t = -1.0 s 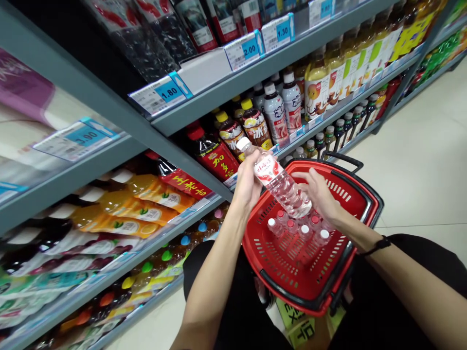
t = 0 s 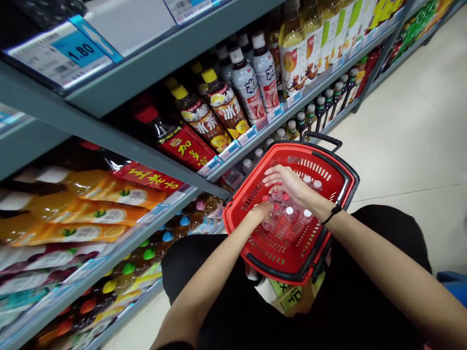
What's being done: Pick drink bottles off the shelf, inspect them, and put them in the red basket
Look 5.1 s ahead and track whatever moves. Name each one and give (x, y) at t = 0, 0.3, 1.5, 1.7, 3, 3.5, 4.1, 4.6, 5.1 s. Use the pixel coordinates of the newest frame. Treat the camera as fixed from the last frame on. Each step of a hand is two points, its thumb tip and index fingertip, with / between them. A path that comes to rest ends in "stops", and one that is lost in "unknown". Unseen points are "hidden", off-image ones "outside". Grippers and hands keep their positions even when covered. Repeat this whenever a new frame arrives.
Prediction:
clear water bottle with white cap: (271, 216) (272, 218) (272, 224) stops
clear water bottle with white cap: outside outside outside outside outside outside (283, 148) (275, 152) (269, 159)
right hand: (272, 170)/(266, 174) (275, 173)/(269, 177) (268, 189)/(268, 195) (274, 183)/(274, 186) (290, 198)/(291, 198) unknown

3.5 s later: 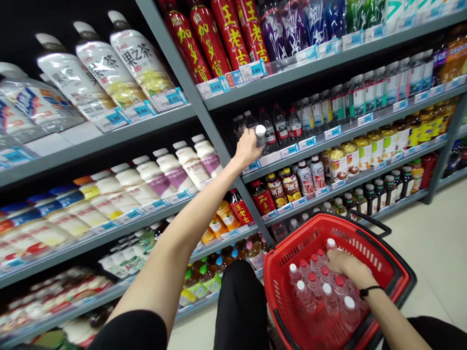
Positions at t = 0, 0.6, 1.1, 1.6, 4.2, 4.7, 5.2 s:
clear water bottle with white cap: (256, 141) (317, 214) (308, 212) (302, 215) (290, 226) (283, 224) (289, 226)
left hand: (261, 148)/(255, 135) (306, 200)/(298, 178) (302, 198)/(300, 188) (289, 204)/(303, 196) (275, 207)/(295, 208) stops

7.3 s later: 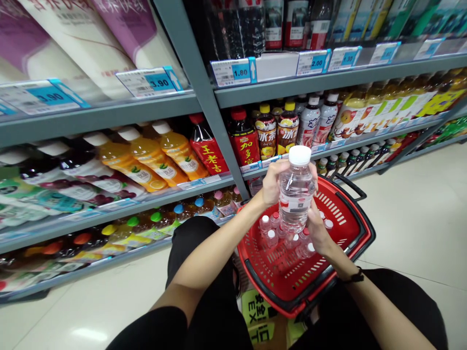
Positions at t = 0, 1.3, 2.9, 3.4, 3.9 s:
clear water bottle with white cap: (296, 193) (297, 193) (289, 183) (291, 183) (293, 188)
left hand: (288, 162)/(311, 178) (292, 167)/(312, 178) (281, 151)/(298, 162) (286, 151)/(305, 167) (287, 158)/(310, 168)

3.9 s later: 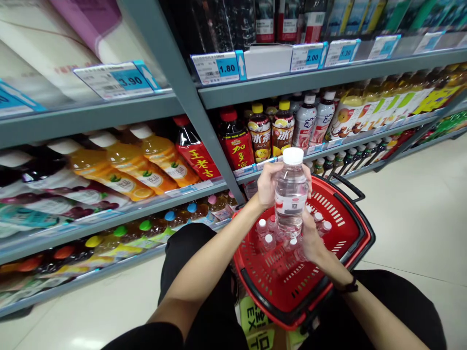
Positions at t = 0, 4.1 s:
clear water bottle with white cap: (290, 195) (286, 266)
left hand: (283, 164)/(308, 174) (296, 192)/(296, 196)
right hand: (299, 209)/(282, 206) (311, 236)/(307, 233)

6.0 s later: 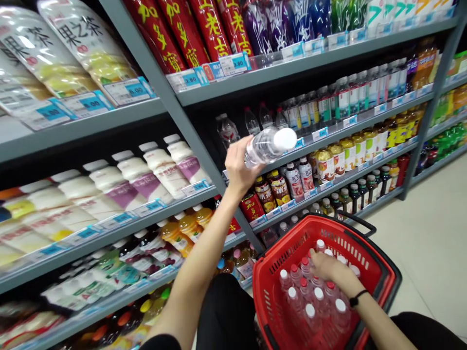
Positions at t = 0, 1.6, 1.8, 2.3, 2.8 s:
clear water bottle with white cap: (266, 147) (301, 233) (295, 219) (295, 227) (294, 228)
left hand: (266, 158)/(251, 142) (306, 222)/(302, 197) (303, 217)/(291, 191) (297, 210)/(297, 198) (286, 204)/(294, 206)
right hand: (312, 269)/(310, 257) (296, 227)/(284, 239) (301, 222)/(291, 228) (298, 227)/(286, 236) (302, 224)/(278, 246)

